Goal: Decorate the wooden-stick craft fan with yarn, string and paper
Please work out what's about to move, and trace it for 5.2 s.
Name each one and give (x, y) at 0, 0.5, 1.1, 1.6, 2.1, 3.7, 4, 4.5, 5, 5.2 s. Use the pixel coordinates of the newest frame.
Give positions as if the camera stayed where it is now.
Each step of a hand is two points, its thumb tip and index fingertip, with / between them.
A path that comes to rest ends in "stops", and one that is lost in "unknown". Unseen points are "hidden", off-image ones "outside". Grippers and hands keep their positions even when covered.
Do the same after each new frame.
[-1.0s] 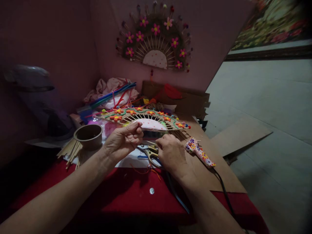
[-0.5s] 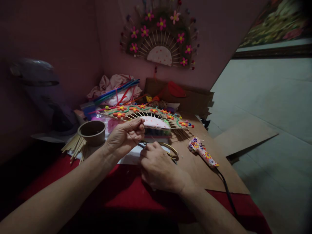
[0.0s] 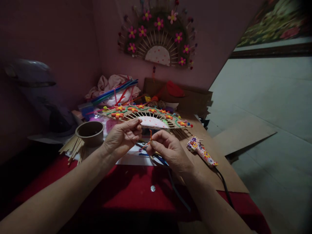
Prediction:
thin orange string: (151, 137) (151, 144) (147, 141) (144, 138) (148, 136) (153, 204) (146, 132) (150, 133) stops
left hand: (138, 122)/(140, 120) (140, 123)/(141, 122) (134, 119)/(136, 116) (137, 121)/(139, 119) (144, 126)/(145, 124) (140, 125)/(143, 125) (140, 126)/(144, 124) (144, 128)/(148, 128) (148, 132)/(148, 129) (149, 132)/(148, 130)
right hand: (150, 141)/(152, 142) (151, 142)/(149, 142) (132, 156)/(132, 156) (146, 142)/(146, 148) (148, 138)/(151, 144) (148, 179)/(147, 181) (148, 138)/(147, 140) (153, 139)/(152, 142) (152, 136)/(152, 141) (152, 135)/(152, 140)

